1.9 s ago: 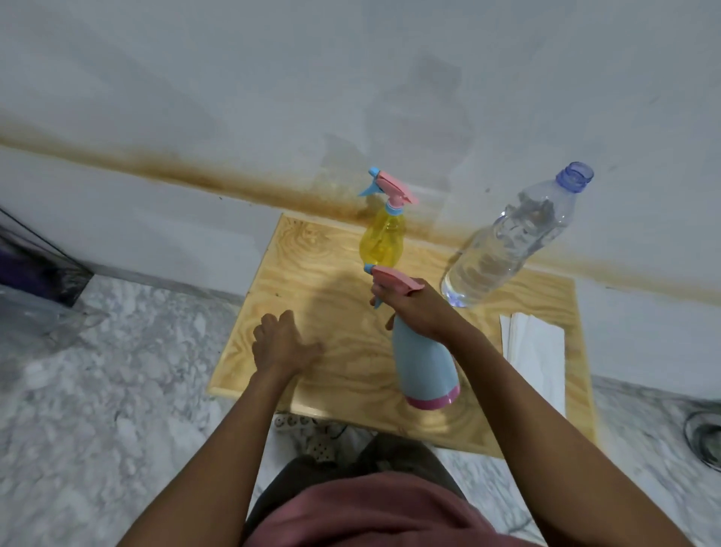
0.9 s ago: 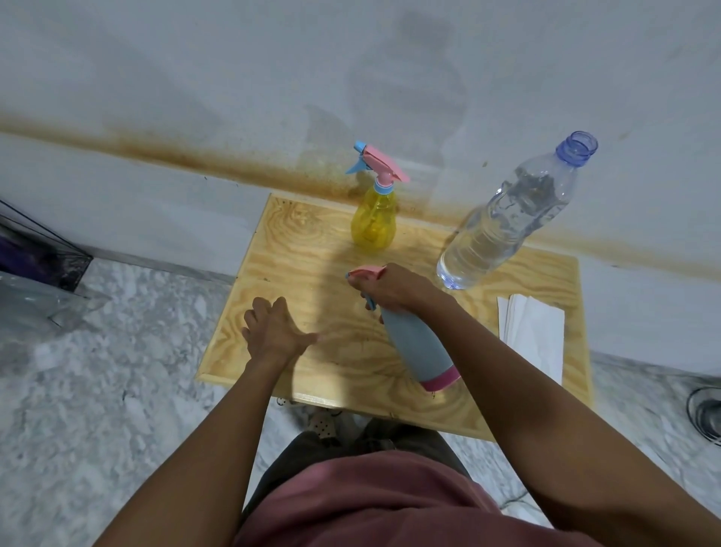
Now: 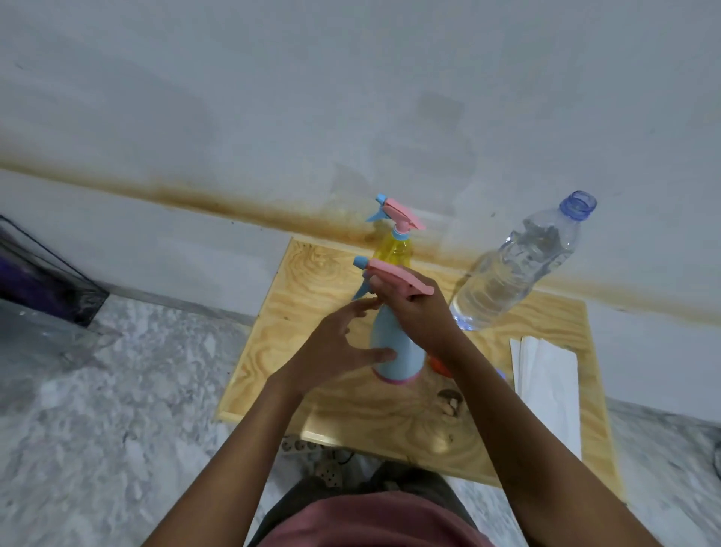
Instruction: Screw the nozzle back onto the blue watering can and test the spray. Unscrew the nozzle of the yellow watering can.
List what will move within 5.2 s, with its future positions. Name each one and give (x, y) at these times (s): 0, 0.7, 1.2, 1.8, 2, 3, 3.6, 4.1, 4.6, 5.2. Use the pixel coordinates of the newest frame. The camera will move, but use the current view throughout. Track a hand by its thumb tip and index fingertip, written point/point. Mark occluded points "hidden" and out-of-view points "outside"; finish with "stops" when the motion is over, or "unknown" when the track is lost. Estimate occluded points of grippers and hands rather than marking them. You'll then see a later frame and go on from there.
blue spray bottle with pink trigger head: (394, 336) (333, 253) (322, 241) (326, 243) stops
yellow translucent spray bottle: (393, 253) (393, 253) (393, 253) (393, 253) (393, 253) (402, 306) (405, 323) (403, 338) (399, 322) (384, 316)
pink and blue spray nozzle with dip tube: (399, 215) (399, 215) (399, 215) (399, 215) (399, 215) (418, 205) (418, 219) (413, 222) (421, 218) (408, 219)
left hand: (395, 352)/(384, 299) (353, 259)/(331, 230) (339, 250)/(321, 222) (339, 259)/(302, 231) (346, 278)/(319, 257) (420, 304)/(406, 260) (425, 328)/(418, 268) (417, 337)/(426, 286) (411, 314)/(413, 273) (402, 312)/(394, 266)
right hand: (374, 280)/(368, 276) (329, 221)/(340, 216) (330, 229)/(332, 217) (405, 255)/(422, 248) (389, 238)/(411, 227) (408, 243)/(415, 235) (409, 258)/(407, 242) (416, 262)/(407, 240) (415, 247)/(416, 225) (390, 248)/(402, 230)

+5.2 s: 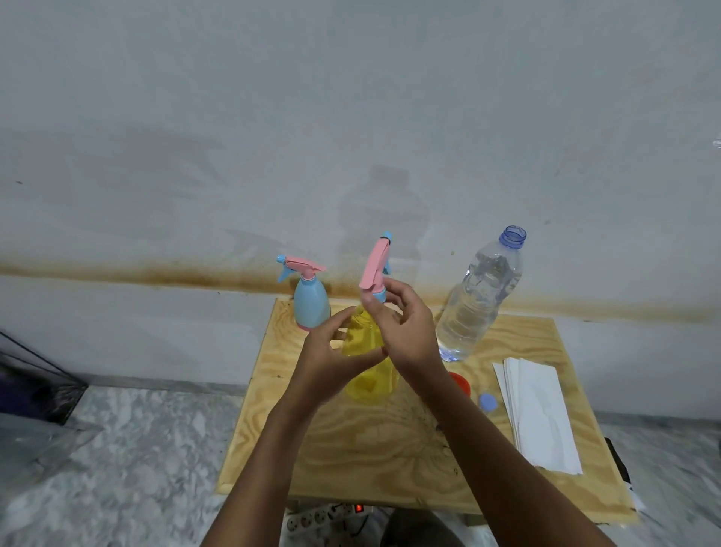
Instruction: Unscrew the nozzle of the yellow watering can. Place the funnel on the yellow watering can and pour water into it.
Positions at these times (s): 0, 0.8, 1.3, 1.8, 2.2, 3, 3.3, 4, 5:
yellow translucent spray bottle: (370, 355) (370, 386) (377, 389) (377, 391) (376, 391) (383, 391) (382, 390) (381, 393) (386, 399)
pink and blue spray nozzle with dip tube: (376, 267) (437, 235) (394, 330) (386, 337) (388, 346) (422, 409) stops
red plastic funnel: (458, 385) (458, 385) (458, 385) (458, 385) (458, 385) (440, 386) (442, 350) (396, 358) (392, 356)
left hand: (385, 348)/(371, 309) (387, 402)/(364, 365) (398, 405)/(370, 360) (394, 404)/(374, 372) (395, 407)/(376, 375) (399, 403)/(373, 375) (399, 402)/(374, 373) (401, 398)/(372, 365) (365, 329)/(364, 325)
right hand: (365, 293)/(373, 277) (443, 264)/(435, 260) (396, 336)/(399, 349) (395, 344)/(394, 346) (397, 354)/(401, 354) (460, 376)/(450, 366) (470, 338)/(459, 327) (412, 334)/(400, 327) (491, 295)/(522, 279)

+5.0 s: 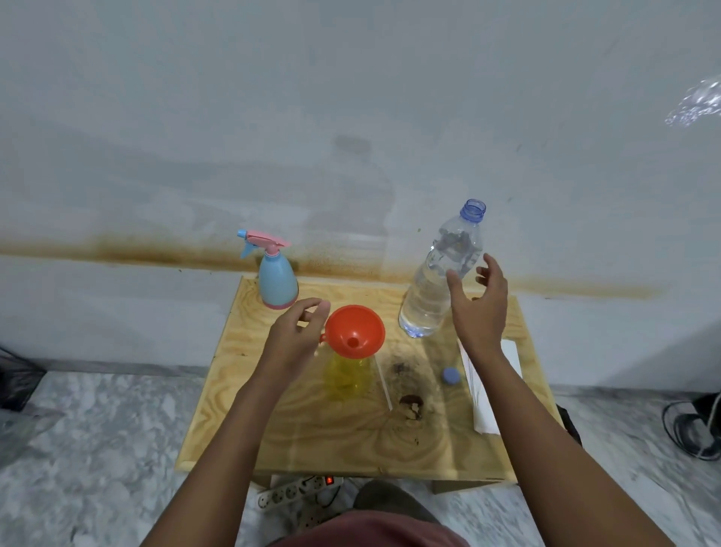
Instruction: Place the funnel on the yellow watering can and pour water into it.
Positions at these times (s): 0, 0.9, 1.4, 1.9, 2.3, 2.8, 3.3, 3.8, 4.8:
large clear plastic water bottle: (443, 273) (443, 273) (461, 273) (452, 326) (451, 379) (451, 409) (456, 422) (460, 426) (463, 424)
left hand: (325, 303)/(326, 300) (337, 317)/(340, 302) (334, 320)/(333, 305) stops
right hand: (451, 269)/(482, 254) (433, 254)/(472, 231) (460, 252)/(505, 222) (440, 286)/(459, 239) (426, 326)/(427, 281) (409, 348)/(404, 311) (405, 352)/(396, 329) (409, 354)/(397, 340) (409, 354)/(397, 342)

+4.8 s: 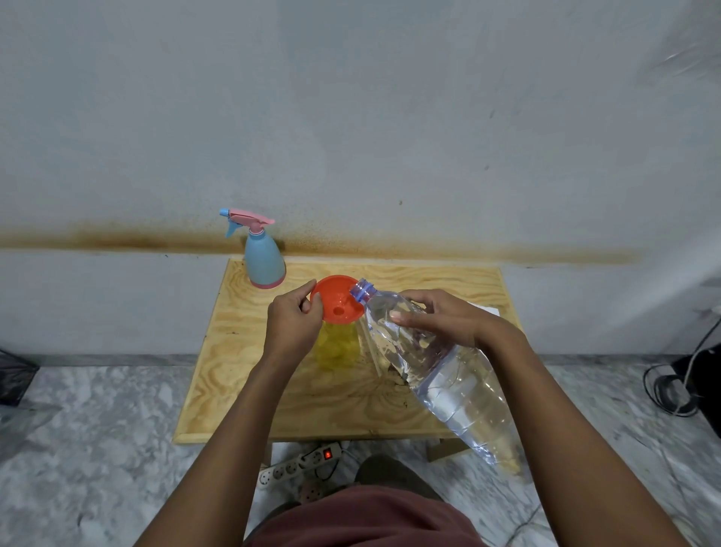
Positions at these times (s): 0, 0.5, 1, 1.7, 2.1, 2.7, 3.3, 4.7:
large clear plastic water bottle: (444, 377) (445, 375) (442, 377) (444, 375) (442, 373) (428, 320) (420, 228) (419, 217)
right hand: (390, 314)/(380, 306) (389, 312)/(380, 305) (385, 314)/(377, 308) (389, 315)/(381, 311) (391, 316)/(384, 307) (421, 274)/(424, 240) (409, 200)/(439, 179) (359, 292)/(356, 290)

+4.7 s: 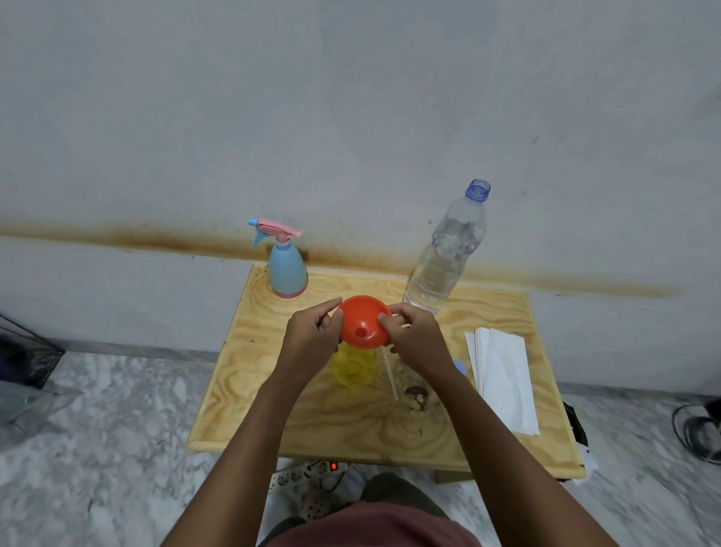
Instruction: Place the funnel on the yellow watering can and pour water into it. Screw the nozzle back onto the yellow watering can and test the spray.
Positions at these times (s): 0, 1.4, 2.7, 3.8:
yellow translucent spray bottle: (354, 363) (357, 353) (356, 352) (335, 335)
pink and blue spray nozzle with dip tube: (390, 374) (390, 374) (364, 310) (402, 204)
red plastic funnel: (365, 321) (420, 334) (405, 354) (405, 354)
left hand: (339, 309)/(340, 294) (370, 359)/(356, 332) (377, 368)/(353, 329) (355, 346)/(332, 309)
right hand: (382, 314)/(379, 312) (428, 352)/(433, 350) (370, 318)/(382, 320) (391, 229)/(396, 209)

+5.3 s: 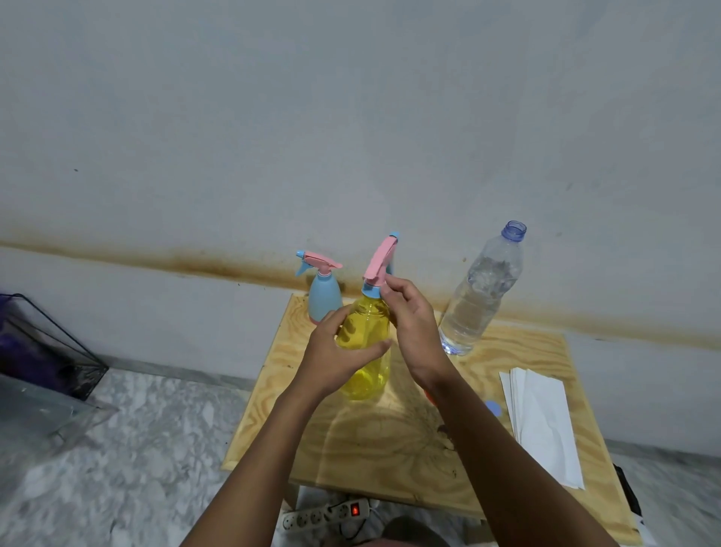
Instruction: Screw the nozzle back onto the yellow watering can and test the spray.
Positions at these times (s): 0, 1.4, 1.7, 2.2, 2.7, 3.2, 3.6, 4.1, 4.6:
yellow translucent spray bottle: (365, 347) (382, 355) (385, 362) (379, 388) (415, 426) (421, 440) (417, 432) (417, 422) (389, 361)
pink and blue spray nozzle with dip tube: (381, 264) (386, 260) (389, 264) (388, 293) (366, 343) (365, 359) (364, 353) (369, 343) (383, 293)
left hand: (388, 340)/(369, 312) (403, 346)/(398, 318) (407, 351)/(403, 325) (393, 390)/(395, 360) (325, 412)/(284, 402) (333, 416)/(290, 390) (333, 415)/(290, 389) (333, 413)/(292, 396) (403, 372)/(381, 337)
right hand: (382, 287)/(373, 278) (383, 293)/(380, 281) (394, 294)/(383, 285) (369, 293)/(356, 287) (349, 345)/(348, 353) (347, 362)/(354, 381) (347, 355)/(355, 376) (351, 344)/(355, 353) (367, 298)/(364, 296)

